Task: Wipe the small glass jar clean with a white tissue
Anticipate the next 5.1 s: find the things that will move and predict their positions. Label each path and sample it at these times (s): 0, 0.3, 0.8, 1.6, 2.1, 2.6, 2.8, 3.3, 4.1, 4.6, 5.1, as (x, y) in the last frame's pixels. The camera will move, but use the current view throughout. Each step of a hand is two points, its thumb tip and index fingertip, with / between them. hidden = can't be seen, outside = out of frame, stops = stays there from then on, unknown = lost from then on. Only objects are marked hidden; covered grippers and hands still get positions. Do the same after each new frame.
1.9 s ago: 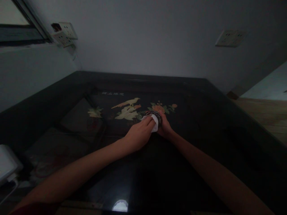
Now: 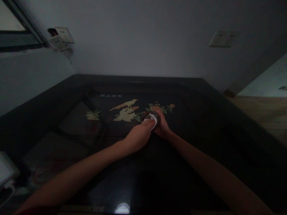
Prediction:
left hand: (148, 130)/(156, 127) (148, 128)/(153, 123) (149, 130)/(153, 128) (149, 128)/(152, 124) (147, 132)/(152, 130) (147, 128)/(153, 124) (148, 127)/(151, 123) (149, 130)/(155, 128) (148, 130)/(152, 128) (146, 128)/(150, 125) (146, 126)/(149, 122)

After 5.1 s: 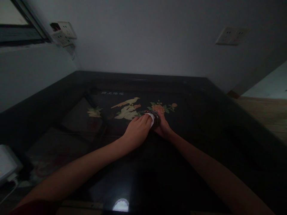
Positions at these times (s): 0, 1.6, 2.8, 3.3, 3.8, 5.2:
small glass jar: (152, 119) hidden (155, 139) (156, 137) (151, 131) (148, 131)
white tissue: (151, 119) (154, 138) (157, 155) (160, 152) (159, 149) (151, 124)
left hand: (148, 124)/(151, 121) (151, 137)/(149, 126) (155, 137)/(159, 131) (153, 131)/(156, 127) (145, 125)/(152, 126) (146, 128)/(150, 123)

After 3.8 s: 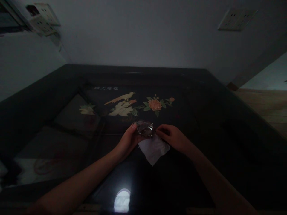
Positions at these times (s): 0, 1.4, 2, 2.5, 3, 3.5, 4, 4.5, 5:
white tissue: (154, 148) (144, 122) (149, 129) (150, 128) (161, 117) (156, 120) (152, 127) stops
left hand: (138, 123)/(147, 123) (140, 126)/(144, 121) (144, 129)/(148, 125) (144, 131)/(152, 129) (142, 129)/(149, 125) (140, 127)/(146, 123) (144, 127)/(150, 125) (146, 132)/(150, 129) (152, 139)/(151, 130)
right hand: (154, 132)/(155, 135) (151, 139)/(144, 124) (151, 134)/(151, 119) (151, 136)/(151, 119) (167, 121)/(158, 117) (162, 125)/(152, 120) (157, 126)/(153, 118) (156, 129)/(151, 118) (156, 130)/(151, 123)

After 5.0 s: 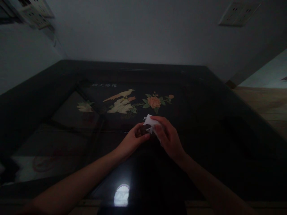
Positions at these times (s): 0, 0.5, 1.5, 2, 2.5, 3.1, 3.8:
small glass jar: (147, 130) (147, 134) (151, 142) (153, 141) (147, 133) (149, 136) (149, 135)
white tissue: (152, 123) (150, 128) (154, 136) (154, 130) (151, 124) (152, 125) (150, 127)
left hand: (151, 135)/(150, 126) (155, 142)/(153, 127) (154, 152)/(156, 135) (155, 150)/(157, 131) (154, 139)/(154, 127) (152, 141)/(154, 127) (155, 141)/(154, 129)
right hand: (156, 126)/(150, 119) (153, 135)/(146, 125) (161, 136)/(150, 134) (164, 126)/(152, 130) (154, 133)/(148, 121) (157, 128)/(150, 121) (154, 137)/(145, 126)

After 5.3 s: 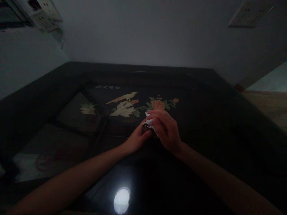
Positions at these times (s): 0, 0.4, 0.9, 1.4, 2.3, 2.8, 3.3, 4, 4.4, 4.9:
white tissue: (150, 121) (153, 120) (149, 122) (154, 120) (152, 119) (152, 119) (153, 120) (146, 123) (156, 116) (148, 122)
right hand: (155, 118)/(146, 120) (157, 115)/(147, 117) (154, 120)/(145, 115) (159, 114)/(149, 115) (156, 113)/(147, 115) (156, 114)/(147, 116) (155, 115)/(148, 118) (149, 122)/(142, 122) (163, 112)/(152, 115) (152, 121)/(144, 119)

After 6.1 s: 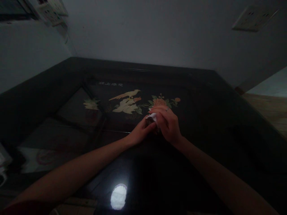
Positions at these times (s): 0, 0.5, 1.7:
white tissue: (153, 117) (160, 111) (156, 113)
right hand: (158, 114)/(148, 114) (167, 108)/(156, 111) (163, 111)/(151, 110)

